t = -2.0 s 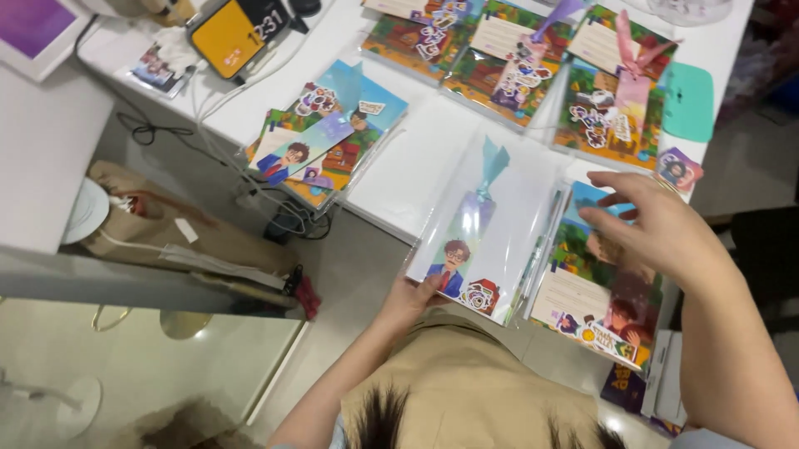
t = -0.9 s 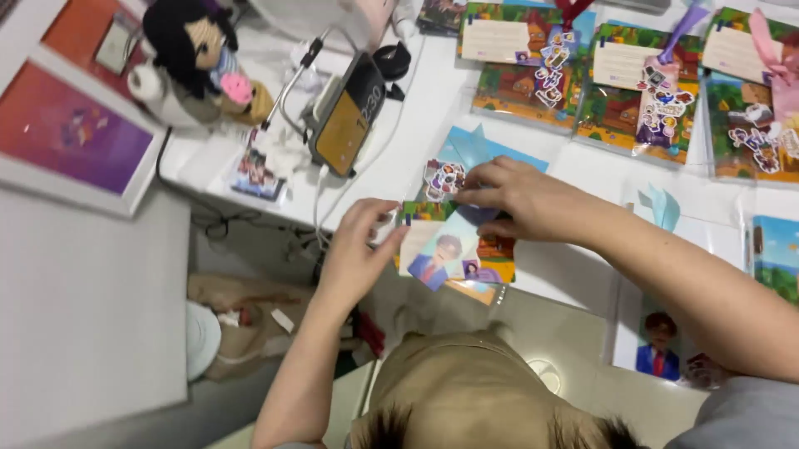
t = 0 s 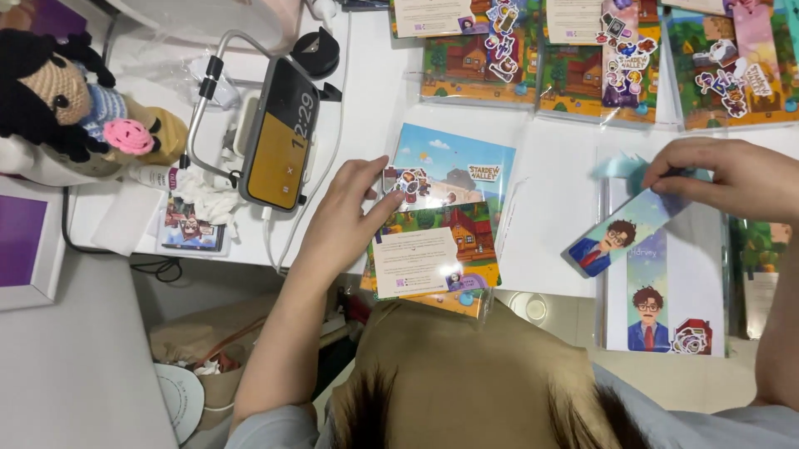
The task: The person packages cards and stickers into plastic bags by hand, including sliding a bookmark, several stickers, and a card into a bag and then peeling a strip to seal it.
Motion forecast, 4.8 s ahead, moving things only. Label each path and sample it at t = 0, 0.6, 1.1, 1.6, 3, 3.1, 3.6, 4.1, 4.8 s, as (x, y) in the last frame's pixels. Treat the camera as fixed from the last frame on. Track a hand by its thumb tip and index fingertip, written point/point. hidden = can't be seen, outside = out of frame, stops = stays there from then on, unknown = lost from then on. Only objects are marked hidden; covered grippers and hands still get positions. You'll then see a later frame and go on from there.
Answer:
illustrated notebook in clear plastic bag: (443, 215) (443, 215) (443, 215) (443, 215) (443, 215) (440, 214) (399, 228) (403, 231) (408, 233)
character bookmark with blue ribbon: (624, 229) (589, 228) stops
illustrated card with text panel: (434, 252) (434, 252) (434, 252) (434, 252) (650, 204) (654, 203) (646, 202) (663, 203) (663, 203)
bunch of die-cut stickers: (407, 183) (401, 176) (404, 169) (407, 171) (716, 199) (718, 198) (655, 196) (549, 228) (530, 252)
left hand: (398, 196)/(387, 160) (395, 187)/(383, 157) (395, 178)/(387, 152) (400, 185)/(393, 152) (407, 315)/(403, 336) (405, 298)/(406, 330) (357, 286)/(346, 256) (359, 284)/(315, 316) (412, 226)/(417, 211)
right hand: (660, 184)/(643, 188) (490, 175)/(489, 169) (412, 176)/(407, 150) (406, 178)/(400, 160) (730, 200)/(738, 201) (732, 200)/(741, 204) (664, 202)/(670, 201) (556, 234)/(551, 228) (539, 258)/(532, 250)

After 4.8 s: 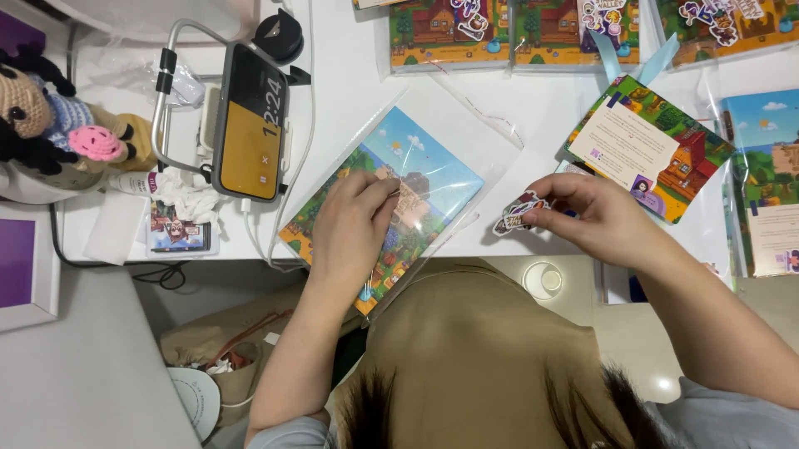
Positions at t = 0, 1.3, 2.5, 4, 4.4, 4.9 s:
illustrated notebook in clear plastic bag: (390, 206) (394, 187) (402, 204) (405, 229) (403, 230) (410, 235)
illustrated card with text panel: (648, 147) (648, 147) (646, 147) (511, 155) (493, 159) (476, 136)
bunch of die-cut stickers: (521, 213) (501, 200) (687, 122) (550, 139) (526, 141) (521, 127)
left hand: (393, 198)/(396, 183) (499, 214)/(496, 169) (427, 89)/(396, 63) (451, 116)/(453, 115) (447, 103)/(447, 98) (512, 175)/(551, 159)
right hand: (526, 216)/(519, 209) (505, 201)/(498, 189) (688, 127)/(685, 107) (547, 144)/(538, 131) (523, 143)/(517, 133) (525, 130)/(512, 127)

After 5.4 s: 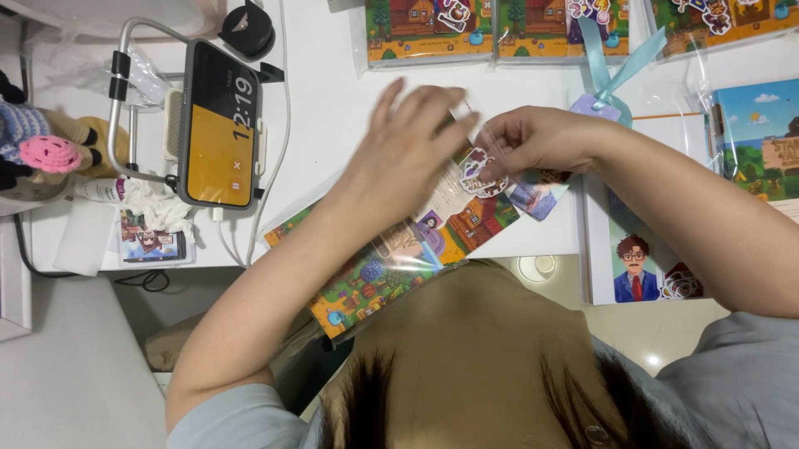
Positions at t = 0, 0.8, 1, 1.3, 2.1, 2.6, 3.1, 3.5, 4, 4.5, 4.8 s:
illustrated notebook in clear plastic bag: (393, 239) (380, 232) (378, 231) (377, 233) (374, 239) (373, 237) (374, 235) (381, 222) (425, 94) (394, 159) (417, 176)
illustrated card with text panel: (459, 200) (421, 204) (408, 210) (404, 214) (378, 232) (352, 248) (346, 246) (350, 250) (370, 162) (402, 209) hidden
bunch of die-cut stickers: (482, 172) (448, 194) (429, 205) (424, 209) (395, 227) (370, 241) (373, 240) (380, 246) (419, 197) (437, 209) hidden
left hand: (437, 152)/(470, 121) (320, 277)/(322, 261) (310, 279)/(316, 262) (314, 279)/(317, 262) (307, 280)/(314, 263) (307, 281)/(313, 262) (333, 286)/(317, 255) (340, 294)/(325, 267) (364, 227)/(327, 173) (320, 207)/(301, 172) (335, 245)/(325, 224)
right hand: (484, 178)/(499, 161) (452, 204)/(466, 187) (441, 198)/(435, 191) (455, 192)/(426, 190) (447, 197)/(407, 195) (432, 217)/(386, 216) (431, 190)/(385, 198) (559, 111)/(530, 110) (498, 110)/(471, 75) (437, 142)/(418, 112) (478, 188)/(454, 142)

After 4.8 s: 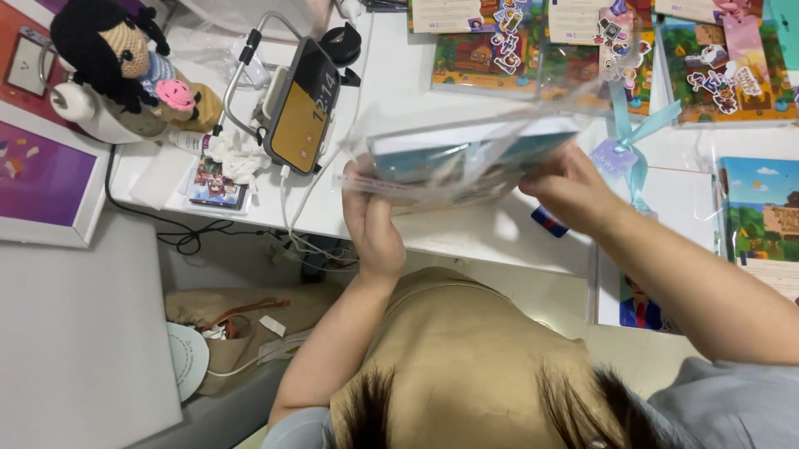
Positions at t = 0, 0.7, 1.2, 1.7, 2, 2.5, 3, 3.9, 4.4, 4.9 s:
illustrated notebook in clear plastic bag: (464, 160) (462, 182) (464, 181) (465, 169) (467, 164) (460, 172) (461, 173) (475, 160) (455, 157) (448, 169)
left hand: (391, 193)/(389, 172) (392, 204)/(389, 180) (397, 199)/(388, 169) (390, 188)/(371, 134) (365, 153)/(357, 103) (388, 203)/(372, 164) (396, 204)/(395, 176) (380, 168)/(362, 102) (409, 176)/(392, 132) (419, 179)/(394, 124)
right hand: (512, 181)/(499, 141) (521, 192)/(507, 162) (514, 190)/(504, 158) (527, 169)/(522, 133) (534, 147)/(535, 103) (508, 187)/(502, 162) (510, 196)/(499, 170) (554, 153)/(566, 102) (617, 82)/(603, 67) outside

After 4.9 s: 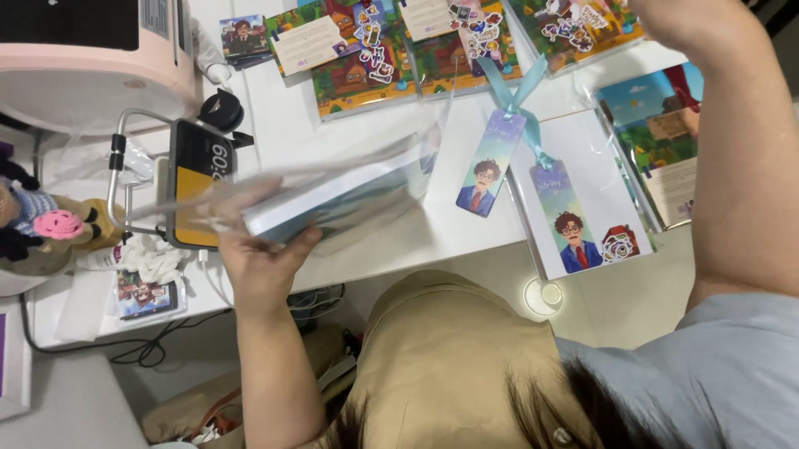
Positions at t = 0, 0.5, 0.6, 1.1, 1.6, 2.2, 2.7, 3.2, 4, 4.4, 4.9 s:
illustrated notebook in clear plastic bag: (343, 206) (340, 222) (302, 262) (209, 320) (348, 231) (377, 231) (382, 227) (375, 210) (368, 214) stops
character bookmark with blue ribbon: (491, 162) (491, 162) (491, 162) (491, 162) (487, 170) (548, 198) (508, 231) (451, 217) (428, 202) (419, 201) (388, 204)
illustrated card with text panel: hidden hidden hidden hidden (314, 289) (321, 259) (315, 169) (326, 193) (317, 191) stops
bunch of die-cut stickers: hidden hidden hidden hidden (342, 297) hidden hidden (301, 212) stops
left hand: (319, 226)/(272, 185) (308, 260)/(266, 238) (272, 290)/(246, 306) (161, 362)/(91, 352) (304, 207)/(292, 166) (422, 199)/(446, 192) (449, 202)/(453, 182) (450, 284)/(440, 221) (434, 300)/(392, 206) (414, 268)/(363, 194) (417, 267)/(374, 206)
right hand: outside (582, 37)/(583, 44) (558, 74)/(552, 76) (547, 244)/(521, 247) (532, 146)/(493, 126) (614, 233)/(590, 181) (565, 278)/(554, 228) (498, 274)/(512, 229) (476, 243)/(503, 235) (466, 241)/(481, 233) (453, 257)/(449, 236)

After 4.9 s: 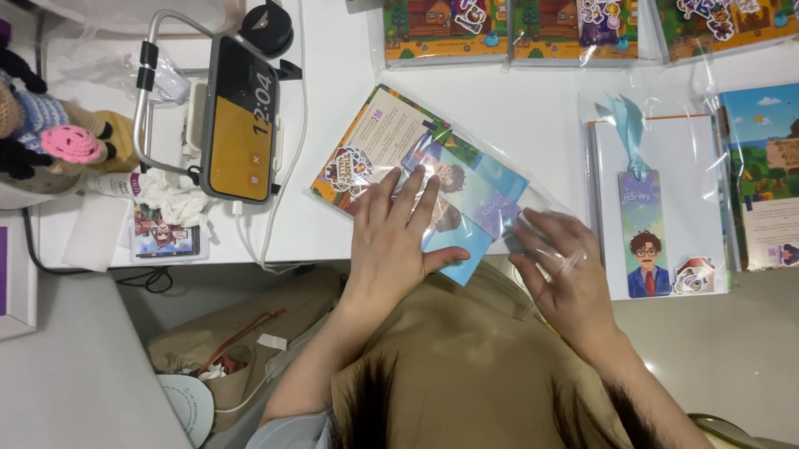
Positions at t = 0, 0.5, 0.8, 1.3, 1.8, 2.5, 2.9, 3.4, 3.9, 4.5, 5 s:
illustrated notebook in clear plastic bag: (422, 185) (422, 185) (422, 185) (422, 185) (422, 185) (438, 194) (452, 191) (513, 121) (536, 132) (552, 133) (536, 125)
character bookmark with blue ribbon: (459, 185) (437, 166) (418, 146) (413, 142) (414, 141) (428, 153) (436, 160) (448, 136) (489, 167) (493, 177) (489, 161)
illustrated card with text panel: (378, 147) (378, 147) (378, 147) (378, 147) (378, 147) (382, 194) (402, 191) (447, 192) (513, 193) (521, 197) hidden
bunch of die-cut stickers: (348, 170) (348, 170) (348, 170) (348, 170) (348, 170) (363, 193) (372, 207) hidden hidden hidden hidden
left hand: (473, 258)/(435, 179) (472, 267)/(439, 184) (471, 272)/(441, 184) (472, 266)/(441, 180) (474, 266)/(439, 181) (476, 168)/(500, 134) (492, 157)/(501, 126) (438, 119)/(441, 26) (427, 97)/(417, 70) (446, 176)/outside (476, 127)/(474, 49)
right hand: (511, 254)/(514, 230) (485, 256)/(468, 207) (471, 237)/(449, 189) (490, 240)/(469, 195) (557, 269)/(540, 239) (458, 320)/(436, 274) (494, 273)/(493, 247) (653, 155)/(668, 107) (661, 107)/(660, 53) (788, 69)/(759, 43) (620, 127)/outside

